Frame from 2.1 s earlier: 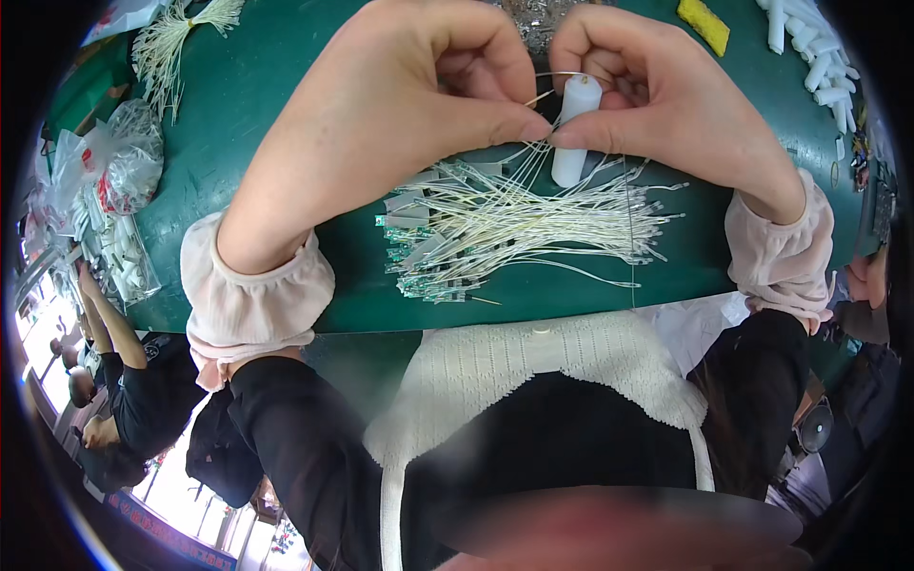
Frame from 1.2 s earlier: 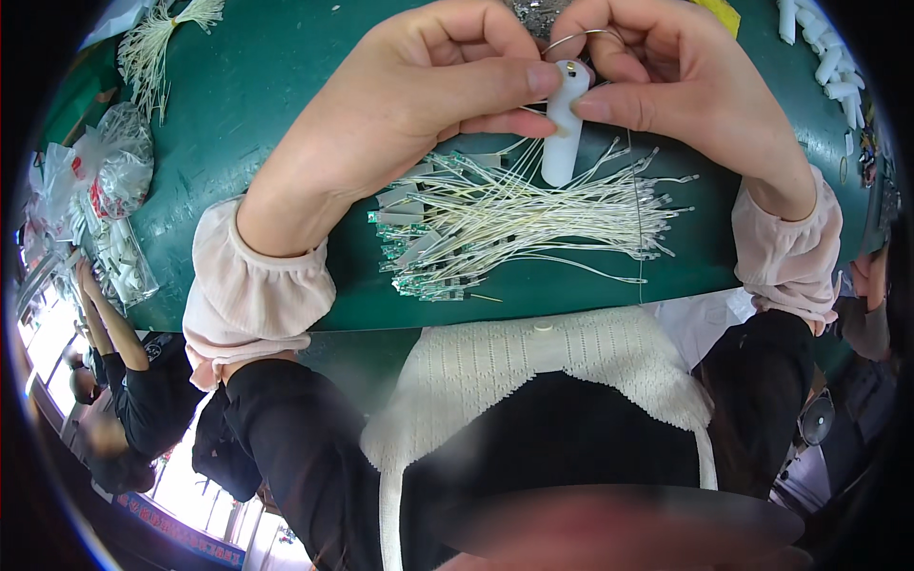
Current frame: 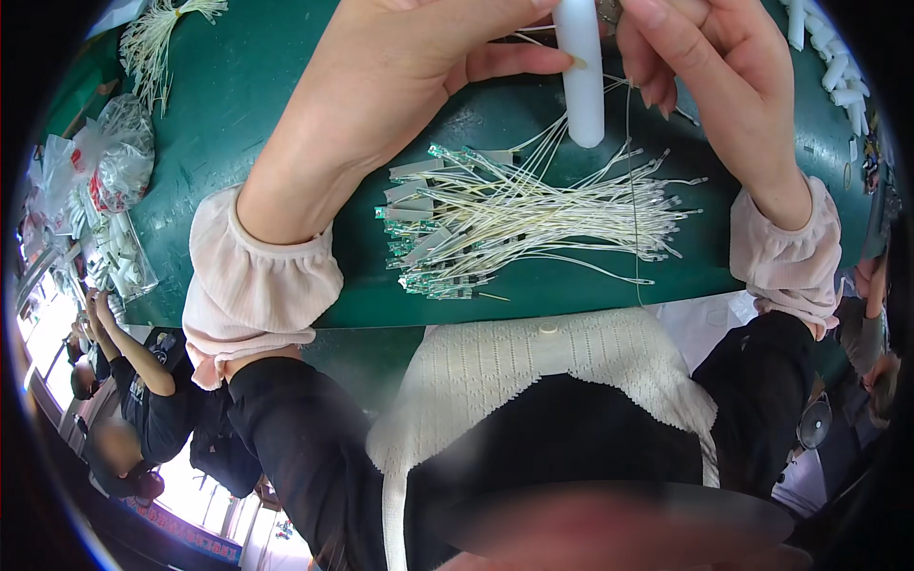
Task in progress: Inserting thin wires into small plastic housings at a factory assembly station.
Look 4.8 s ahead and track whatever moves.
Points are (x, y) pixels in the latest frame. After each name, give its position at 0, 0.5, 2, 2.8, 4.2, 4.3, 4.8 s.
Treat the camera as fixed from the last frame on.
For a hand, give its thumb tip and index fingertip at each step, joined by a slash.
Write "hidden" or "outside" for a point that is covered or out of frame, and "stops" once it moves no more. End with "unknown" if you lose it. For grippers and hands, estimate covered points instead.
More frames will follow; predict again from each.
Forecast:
white plastic cylinder housing: (581, 69) (590, 94) (580, 110) (585, 123) (592, 79) (592, 79) (578, 120)
small circuit board with white wires: (534, 31) (548, 62) (562, 90) (554, 119) (551, 51) (552, 52) (344, 243)
thin silver solder wire: (628, 121) (639, 145) (658, 165) (661, 164) (650, 127) (652, 130) (676, 200)
left hand: outside (545, 32)/(539, 38) (502, 89)/(546, 55) (507, 138)/(519, 123) outside outside (560, 42)/(529, 47)
right hand: outside outside (595, 108)/(597, 53) (612, 108)/(572, 40) (633, 7)/(643, 9) (637, 4)/(640, 5) (618, 16)/(625, 34)

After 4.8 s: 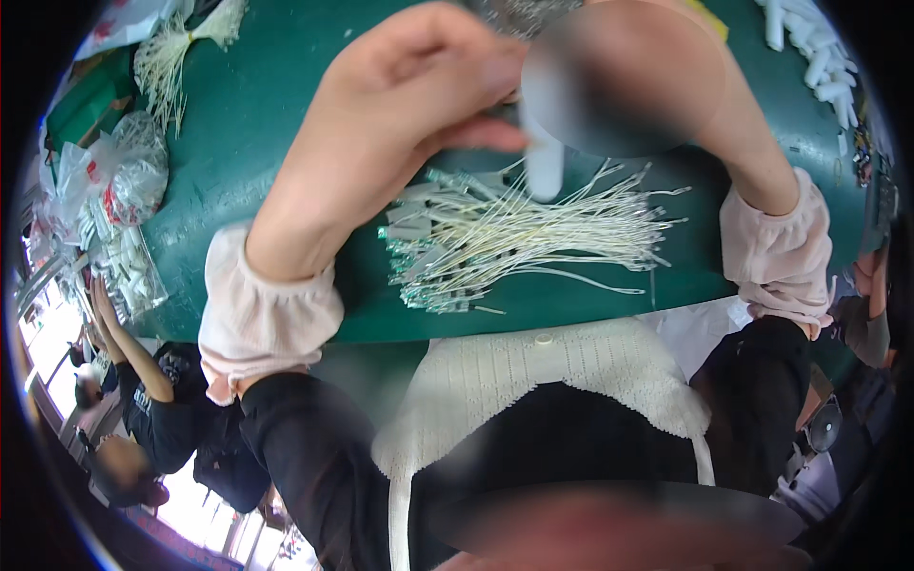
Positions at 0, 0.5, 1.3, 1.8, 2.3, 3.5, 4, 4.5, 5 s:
white plastic cylinder housing: (541, 131) (255, 412) hidden hidden hidden hidden hidden hidden hidden
white plastic cylinder housing: hidden (770, 23) (744, 29) (652, 122) (593, 161) (585, 130) (579, 78) (572, 73) (574, 86)
small circuit board with white wires: (346, 255) (278, 352) hidden hidden hidden hidden hidden hidden hidden
small circuit board with white wires: hidden (550, 255) (550, 255) (558, 276) (546, 176) (527, 138) (522, 90) (520, 91) (525, 103)
thin silver solder wire: (647, 200) (745, 190) (723, 192) (688, 197) (662, 222) (643, 160) (634, 143) (624, 139) (634, 148)
left hand: (519, 65)/(497, 72) (222, 420)/(214, 420) (437, 278)/(445, 256) (470, 327)/(478, 318) (559, 151)/(562, 132) (567, 94)/(560, 94) (528, 23)/(531, 29) (496, 59)/(502, 57) (522, 68)/(525, 70)
right hand: (578, 35)/(589, 51) (758, 14)/(767, 20) (742, 7)/(756, 16) (632, 112)/(647, 99) (593, 168)/(599, 115) (602, 102)/(614, 73) (606, 40)/(611, 32) (600, 31)/(600, 23) (575, 86)/(572, 29)

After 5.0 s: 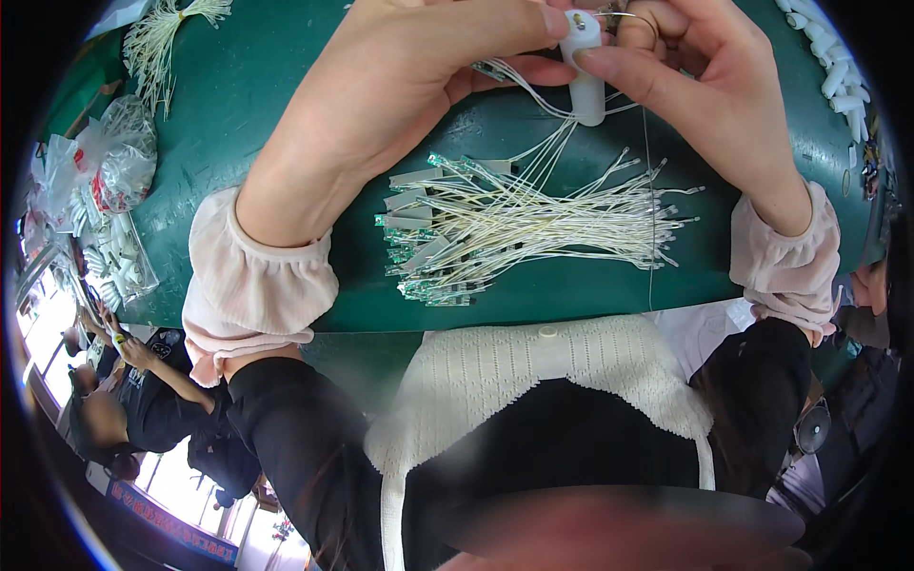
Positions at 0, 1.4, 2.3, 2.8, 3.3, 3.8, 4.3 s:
white plastic cylinder housing: (584, 67) (571, 97) (565, 73) (571, 69) (566, 75) (313, 328) hidden
small circuit board with white wires: (523, 83) (549, 123) (529, 60) (532, 54) (526, 62) (317, 390) hidden
thin silver solder wire: (647, 140) (626, 173) (637, 134) (641, 132) (644, 128) (692, 148) (731, 254)
left hand: (526, 43)/(529, 45) (524, 87)/(526, 60) (519, 6)/(518, 10) outside (535, 11)/(533, 12) (232, 389)/(225, 364) (254, 363)/(237, 338)
right hand: (584, 67)/(583, 4) (590, 100)/(564, 41) (616, 1)/(628, 10) (619, 1)/(623, 1) outside (649, 30)/(655, 33) outside

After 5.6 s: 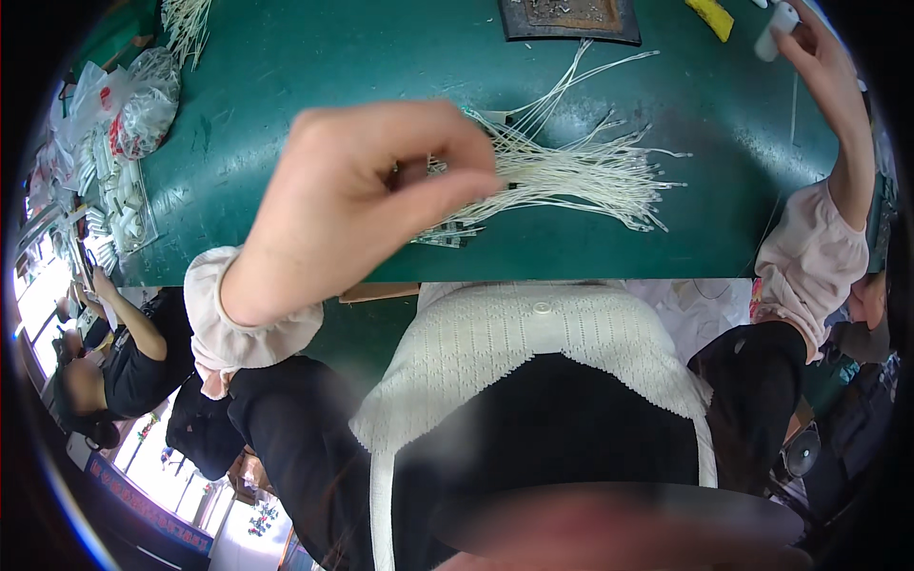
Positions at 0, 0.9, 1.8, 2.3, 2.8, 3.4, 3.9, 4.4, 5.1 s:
white plastic cylinder housing: (775, 31) (617, 111) (612, 69) (626, 21) (612, 47) (620, 83) (615, 77) (617, 94) (616, 103)
small circuit board with white wires: (428, 168) (568, 108) (574, 62) (596, 18) (580, 47) (573, 91) (578, 28) (598, 69) (628, 88)
thin silver solder wire: (793, 114) (684, 167) (681, 120) (673, 106) (674, 104) (688, 122) (683, 133) (683, 138) (679, 149)
left hand: (458, 201)/(455, 182) (570, 64)/(568, 50) (570, 6)/(564, 10) outside outside (547, 30)/(540, 32) (528, 118)/(589, 79) (551, 64)/(575, 50) (555, 79)/(568, 67)
right hand: (774, 30)/(783, 12) (620, 113)/(624, 59) (659, 12)/(661, 13) outside outside (632, 66)/(620, 12) (620, 72)/(609, 30) (630, 89)/(618, 38) (623, 100)/(614, 48)

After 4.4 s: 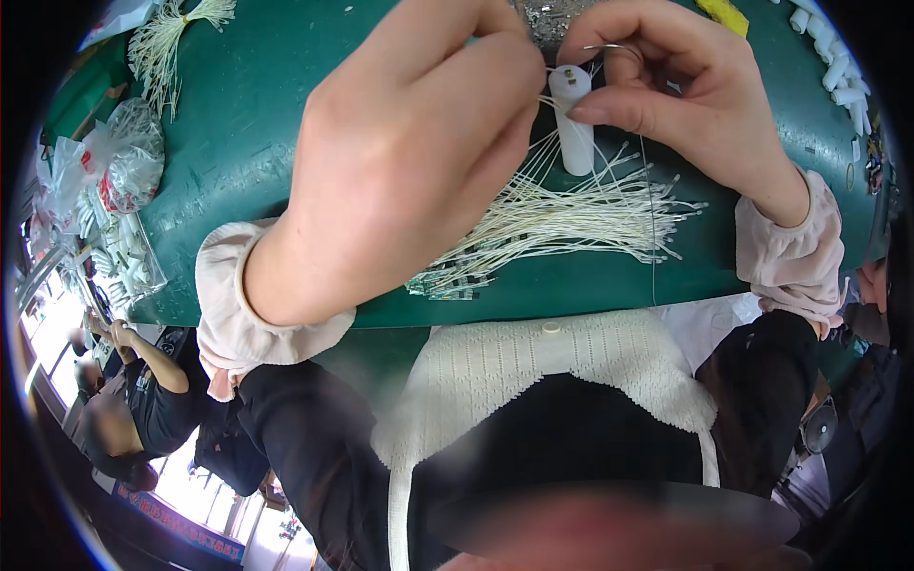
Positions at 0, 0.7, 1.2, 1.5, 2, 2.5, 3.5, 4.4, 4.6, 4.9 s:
white plastic cylinder housing: (573, 120) (575, 125) (568, 121) (556, 107) (557, 65) (559, 60) (555, 71) (557, 92) (555, 111) (575, 154)
small circuit board with white wires: (547, 101) (583, 114) (560, 111) (568, 108) (558, 53) (561, 49) (466, 55) (462, 76) (461, 97) (516, 148)
thin silver solder wire: (644, 160) (643, 168) (636, 161) (629, 140) (627, 123) (630, 123) (642, 137) (644, 132) (652, 133) (687, 260)
left hand: (499, 101)/(519, 88) (506, 116)/(518, 101) (524, 139)/(527, 135) (527, 49)/(523, 49) (490, 32)/(502, 35) (488, 6)/(499, 17) outside/(492, 7) (492, 56)/(504, 64) (491, 70)/(491, 82) (398, 103)/(376, 112)
right hand: (586, 114)/(572, 56) (582, 123)/(571, 65) (572, 113)/(564, 61) (582, 56)/(586, 29) (595, 8)/(605, 6) (595, 2)/outside (574, 48)/(589, 26) (589, 34)/(606, 27) (609, 19)/(610, 32) (634, 242)/(606, 200)

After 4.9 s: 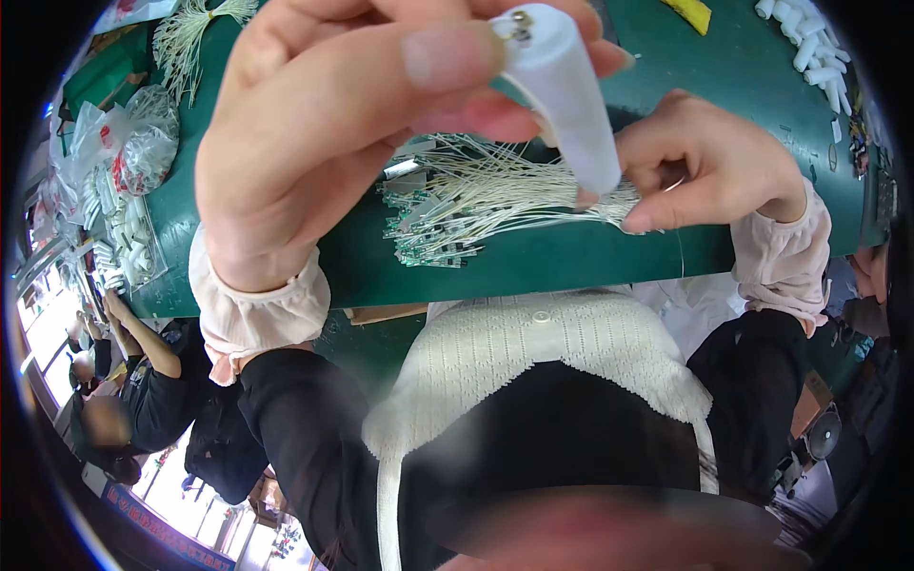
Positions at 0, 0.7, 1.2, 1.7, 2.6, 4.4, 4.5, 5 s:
white plastic cylinder housing: (567, 97) (251, 326) hidden hidden hidden hidden hidden hidden
white plastic cylinder housing: hidden outside outside (661, 31) (571, 123) (546, 94) (550, 82) (552, 53)
small circuit board with white wires: (521, 93) (285, 338) hidden hidden hidden hidden hidden hidden
small circuit board with white wires: hidden hidden hidden hidden (430, 186) (495, 77) (504, 64) (504, 38)
thin silver solder wire: (680, 243) (735, 163) (769, 153) (746, 152) (615, 161) (609, 128) (613, 117) (638, 106)
left hand: (434, 51)/(413, 62) (213, 371)/(208, 364) (339, 254)/(329, 227) (449, 215)/(450, 201) (437, 216)/(451, 195) (512, 45)/(526, 53) (509, 26)/(523, 36) outside/(519, 7)
right hand: (629, 226)/(602, 190) (720, 6)/outside outside (691, 31)/(700, 13) (600, 163)/(598, 126) (568, 102)/(557, 55) (573, 48)/(576, 26) outside

